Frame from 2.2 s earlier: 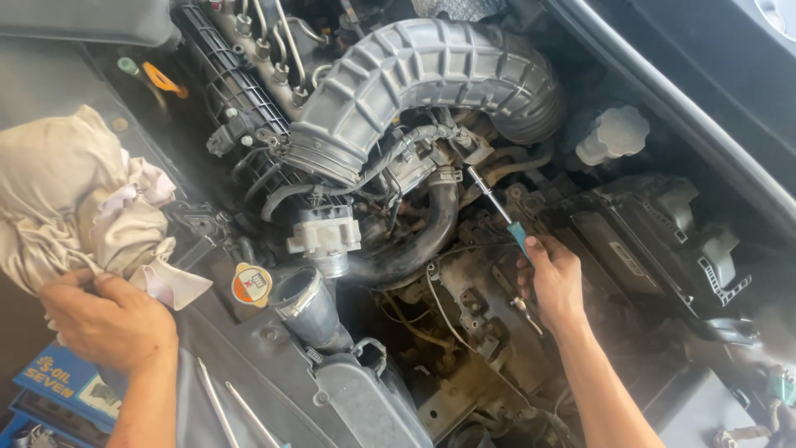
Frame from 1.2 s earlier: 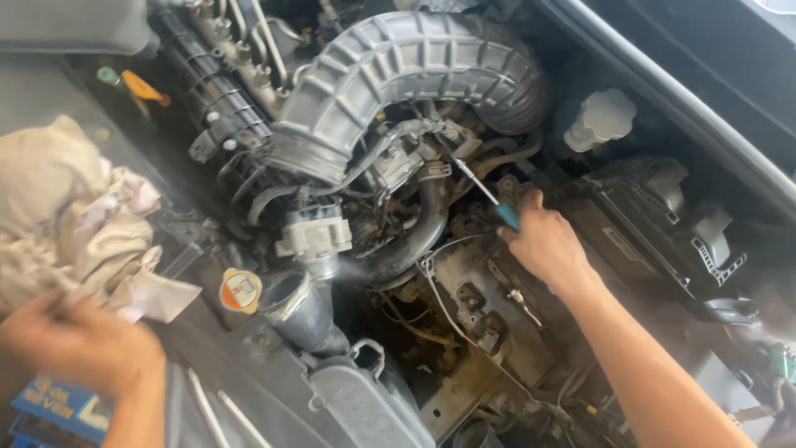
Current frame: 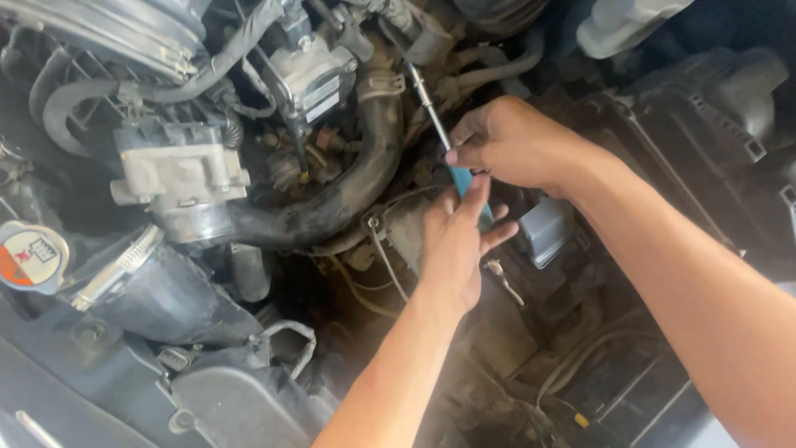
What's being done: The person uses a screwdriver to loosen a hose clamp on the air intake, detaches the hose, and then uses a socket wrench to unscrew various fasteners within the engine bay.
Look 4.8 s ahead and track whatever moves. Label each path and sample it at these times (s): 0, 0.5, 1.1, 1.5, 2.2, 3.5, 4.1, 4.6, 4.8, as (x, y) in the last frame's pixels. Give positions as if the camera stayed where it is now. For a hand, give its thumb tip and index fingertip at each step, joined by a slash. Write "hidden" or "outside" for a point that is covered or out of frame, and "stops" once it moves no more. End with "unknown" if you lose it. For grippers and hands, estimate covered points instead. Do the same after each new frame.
teal-handled socket driver: (448, 146) (456, 148) (460, 144) (465, 150) (471, 149) (467, 150) (471, 142) (472, 144) (466, 148)
left hand: (478, 183)/(487, 180) (483, 195)/(494, 177) (519, 201)/(503, 179) (511, 203)/(504, 174) (521, 199)/(497, 177) (511, 202)/(514, 179) (510, 193)/(488, 177) (514, 201)/(501, 179) (519, 191)/(494, 174)
right hand: (449, 160)/(451, 152) (464, 160)/(470, 161) (443, 166)/(482, 147) (541, 257)/(545, 217) (540, 269)/(547, 228) (471, 163)/(481, 161) (465, 163)/(484, 155) (479, 155)/(479, 158) (461, 168)/(482, 162)

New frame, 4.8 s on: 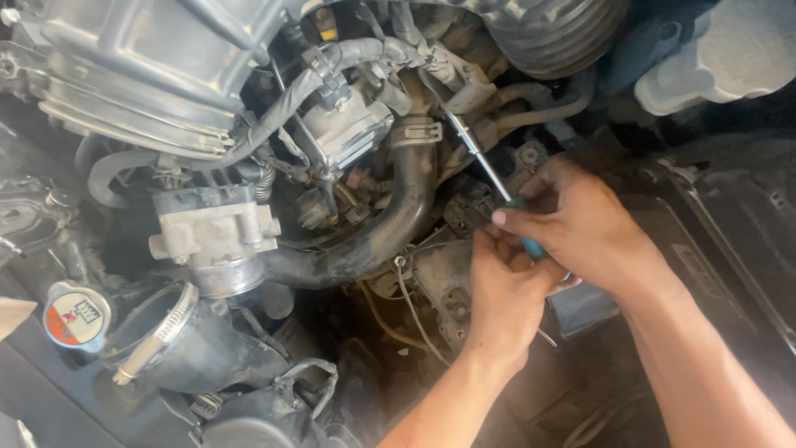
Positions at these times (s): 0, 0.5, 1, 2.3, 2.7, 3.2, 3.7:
teal-handled socket driver: (502, 192) (491, 194) (488, 191) (483, 191) (486, 184) (489, 166) (497, 166)
left hand: (560, 247)/(531, 221) (550, 247)/(523, 230) (525, 235)/(524, 228) (520, 235)/(507, 224) (491, 228)/(490, 227) (466, 155)/(416, 101) (487, 138)/(447, 99)
right hand: (496, 214)/(518, 204) (493, 213)/(512, 197) (498, 209)/(509, 197) (487, 206)/(490, 192) (485, 199)/(494, 183) (504, 186)/(501, 169) (515, 187)/(512, 159)

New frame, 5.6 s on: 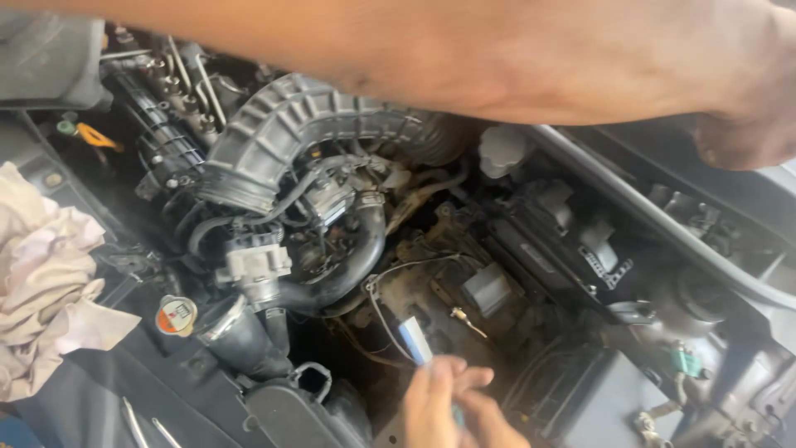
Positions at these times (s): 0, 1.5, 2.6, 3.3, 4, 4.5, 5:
teal-handled socket driver: (435, 380) (411, 215) (417, 239) (427, 230) (422, 233) (421, 225) (414, 233)
left hand: (438, 364)/(455, 362) (412, 298)/(409, 293) (448, 266)/(454, 269) (455, 266)/(459, 257) (449, 267)/(439, 249) (449, 269)/(441, 261) (443, 266)/(449, 262)

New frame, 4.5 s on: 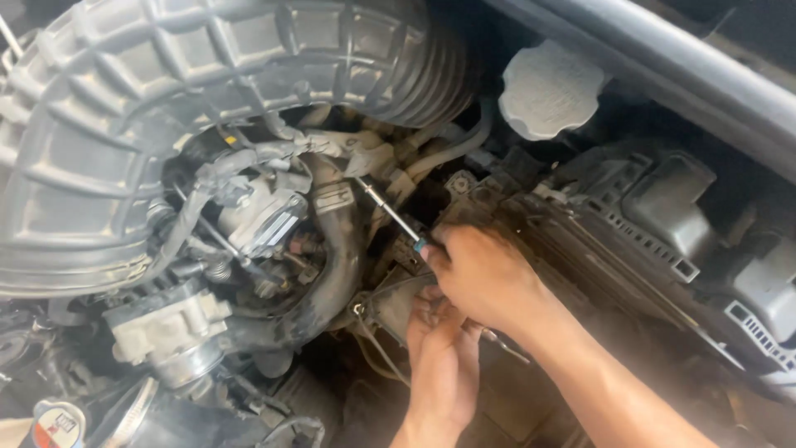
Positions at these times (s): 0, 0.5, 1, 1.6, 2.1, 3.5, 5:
teal-handled socket driver: (413, 236) (402, 250) (423, 252) (416, 256) (451, 248) (426, 273) (432, 266)
left hand: (460, 303)/(450, 285) (449, 303)/(460, 291) (472, 311)/(461, 288) (453, 298)/(464, 288) (486, 275)/(505, 269) (478, 324)/(482, 311) (487, 326)/(483, 320)
right hand: (419, 253)/(435, 261) (417, 268)/(437, 261) (426, 276)/(453, 256) (430, 280)/(438, 280) (450, 301)/(458, 286) (430, 291)/(450, 283) (427, 291)/(461, 264)

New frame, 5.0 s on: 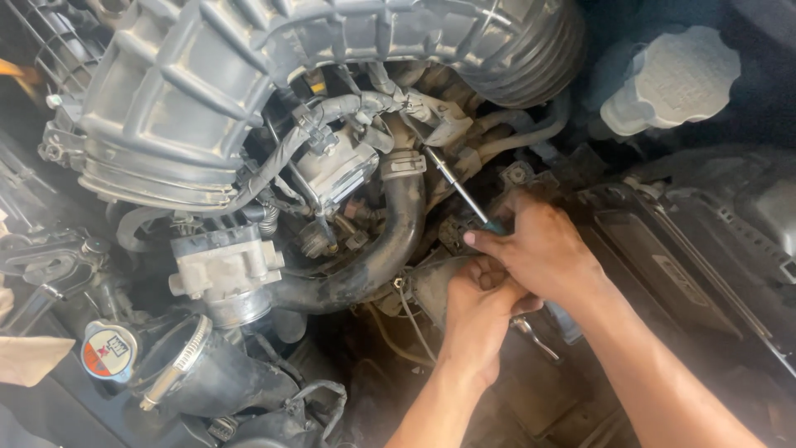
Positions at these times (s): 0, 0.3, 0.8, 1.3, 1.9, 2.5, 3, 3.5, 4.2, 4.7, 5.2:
left hand: (530, 271)/(523, 268) (499, 270)/(516, 263) (493, 255)/(509, 254) (482, 261)/(499, 256) (509, 268)/(501, 250) (525, 273)/(508, 253) (529, 276)/(508, 252) (532, 278)/(516, 252) (520, 273)/(524, 263) (519, 268)/(528, 258) (503, 259)/(510, 263)
right hand: (471, 237)/(503, 219) (482, 224)/(488, 232) (466, 238)/(484, 234) (470, 235)/(489, 236) (476, 229)/(483, 222) (487, 217)/(483, 218) (469, 227)/(487, 213) (480, 237)/(483, 224) (484, 235)/(485, 231) (477, 233)/(490, 229) (480, 229)/(497, 214)

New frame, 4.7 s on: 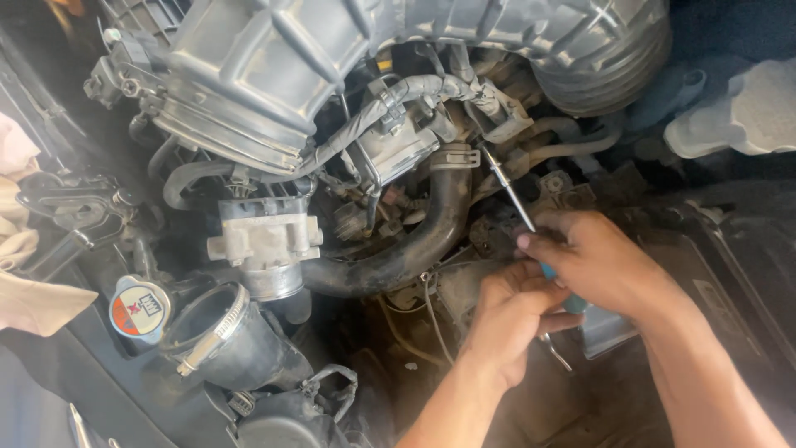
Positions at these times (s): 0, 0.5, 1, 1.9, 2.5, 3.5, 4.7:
left hand: (557, 281)/(565, 272) (543, 269)/(545, 274) (526, 260)/(521, 257) (522, 198)/(482, 166) (509, 194)/(479, 172) (511, 201)/(494, 170) (505, 196)/(503, 165)
right hand: (518, 240)/(528, 238) (522, 235)/(536, 223) (533, 230)/(531, 215) (539, 234)/(527, 227) (549, 235)/(541, 210) (544, 255)/(545, 234) (553, 254)/(560, 229)

